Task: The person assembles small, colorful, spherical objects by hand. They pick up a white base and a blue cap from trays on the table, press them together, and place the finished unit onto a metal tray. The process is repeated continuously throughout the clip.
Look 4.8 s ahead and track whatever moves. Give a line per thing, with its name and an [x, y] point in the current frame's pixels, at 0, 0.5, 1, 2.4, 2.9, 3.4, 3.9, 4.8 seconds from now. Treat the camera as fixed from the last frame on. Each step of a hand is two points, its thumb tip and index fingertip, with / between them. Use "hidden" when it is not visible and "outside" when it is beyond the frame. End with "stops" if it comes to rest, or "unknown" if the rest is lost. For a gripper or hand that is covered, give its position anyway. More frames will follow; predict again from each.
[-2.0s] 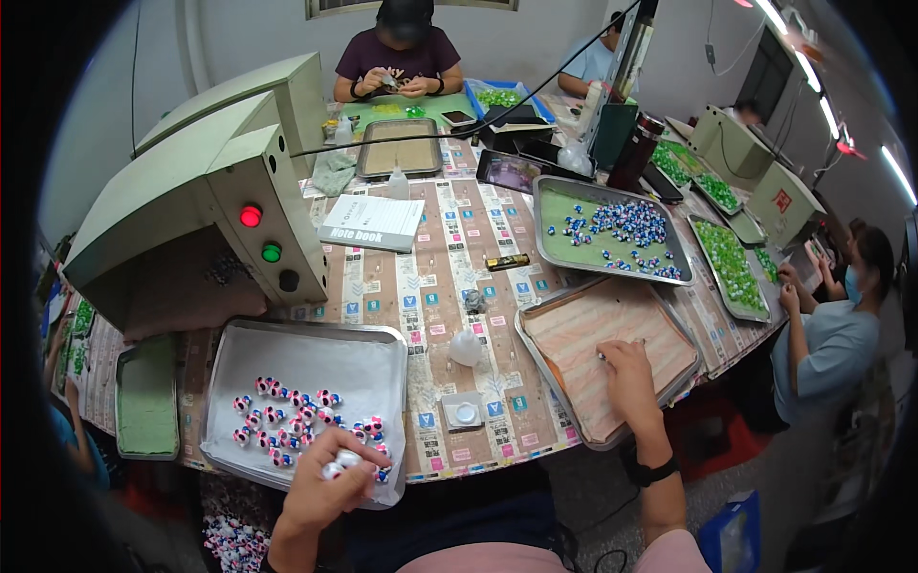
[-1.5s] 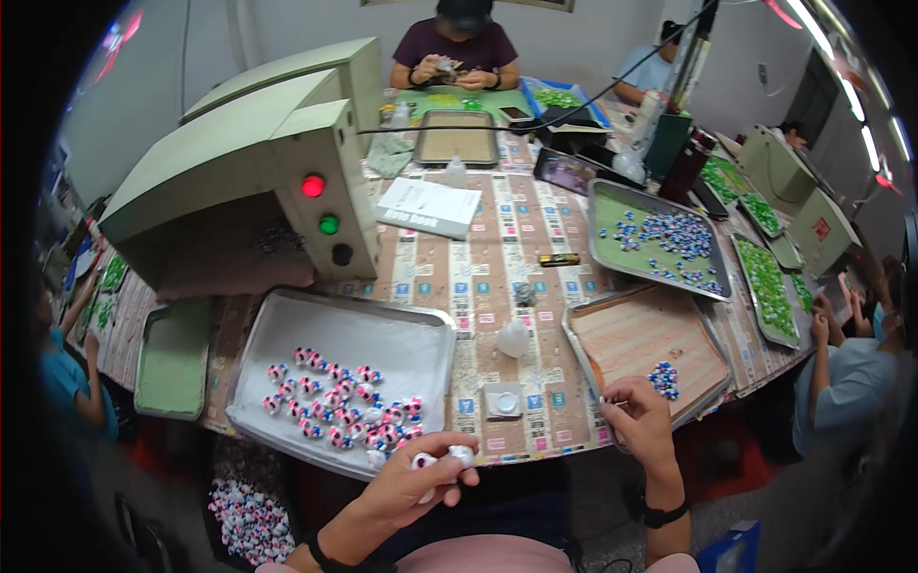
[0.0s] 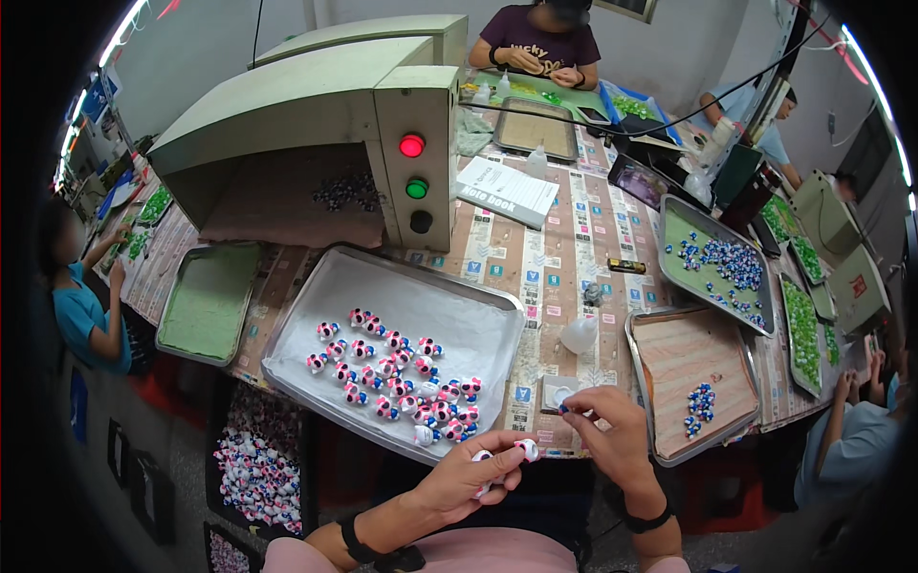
white and pink toy head: [528, 450] [531, 455] [504, 426] [463, 338] stops
small blue toy cap: [562, 410] [544, 459] [519, 432] [470, 344] stops
white and pink toy head: [482, 457] [487, 461] [459, 433] [518, 452] [516, 458] [515, 470] [521, 457] [525, 468]
small blue toy cap: hidden hidden hidden [626, 429] [581, 434] [568, 400] [566, 401] [542, 471]
left hand: [514, 454]/[531, 441] [525, 460]/[534, 446] [498, 434]/[503, 414] [506, 451]/[527, 433] [503, 460]/[520, 440] [510, 471]/[526, 454] [512, 460]/[530, 442] [518, 471]/[532, 455]
right hand: [568, 419]/[568, 406] [548, 468]/[548, 449] [560, 465]/[563, 441] [620, 437]/[625, 422] [581, 446]/[579, 430] [572, 407]/[573, 396] [570, 411]/[570, 397] [551, 477]/[545, 456]

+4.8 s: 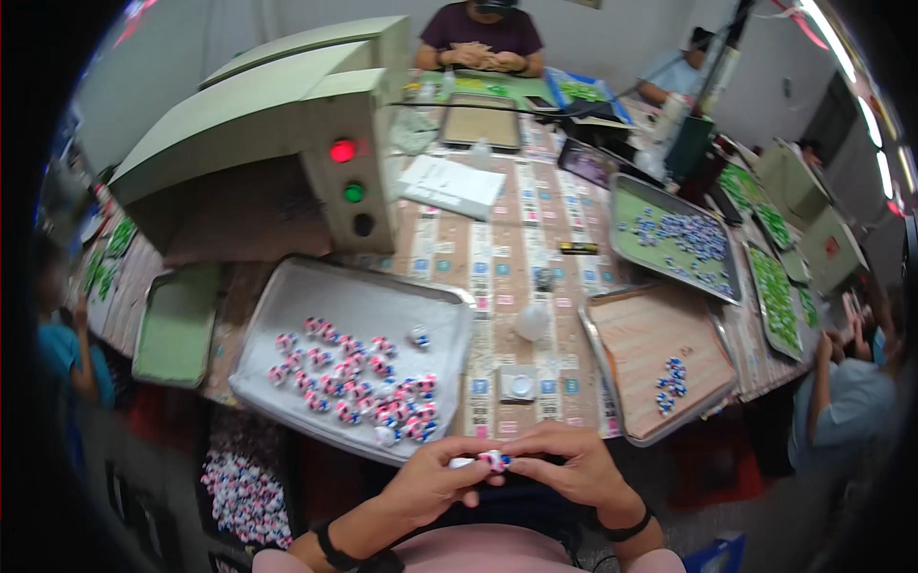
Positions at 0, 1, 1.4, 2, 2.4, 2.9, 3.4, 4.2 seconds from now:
white and pink toy head: [492, 460] [385, 392] stops
white and pink toy head: [460, 464] [416, 416] [452, 432] [465, 444] [478, 442] [485, 445] [472, 453] [373, 380]
small blue toy cap: hidden [631, 376] [562, 398] [526, 383] [523, 389] [499, 447] [487, 458] hidden
white and pink toy head: hidden [393, 453] [422, 471] [429, 484] [440, 484] hidden hidden hidden
left hand: [483, 464]/[498, 446] [410, 420]/[431, 398] [441, 431]/[466, 422] [452, 444]/[477, 429] [466, 446]/[484, 428] [477, 451]/[490, 431] [470, 459]/[477, 440] [383, 423]/[375, 377]
right hand: [515, 467]/[506, 446] [632, 383]/[628, 372] [567, 403]/[558, 391] [533, 388]/[528, 376] [530, 397]/[527, 385] [505, 452]/[502, 434] [504, 462]/[499, 443] [659, 369]/[659, 357]

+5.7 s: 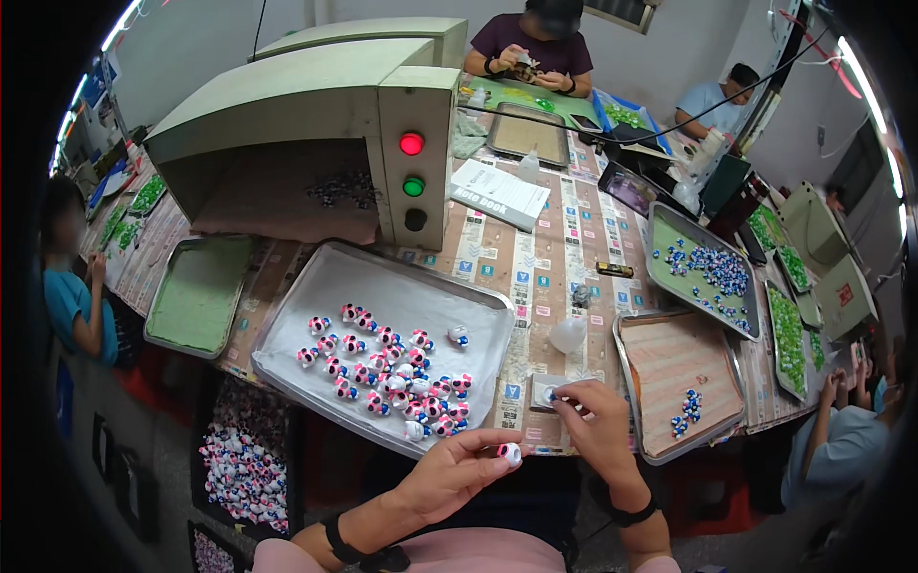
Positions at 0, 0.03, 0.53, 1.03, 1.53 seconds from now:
white and pink toy head: [509, 454] [510, 452] [515, 452] [510, 463] [371, 382]
small blue toy cap: [555, 397] [554, 401] [531, 451] [523, 462] [384, 382]
left hand: [503, 460]/[516, 435] [502, 460]/[515, 436] [511, 462]/[517, 438] [506, 475]/[511, 448] [382, 398]/[373, 378]
right hand: [560, 404]/[559, 394] [558, 409]/[557, 398] [536, 459]/[537, 441] [526, 469]/[526, 452] [494, 470]/[499, 433]

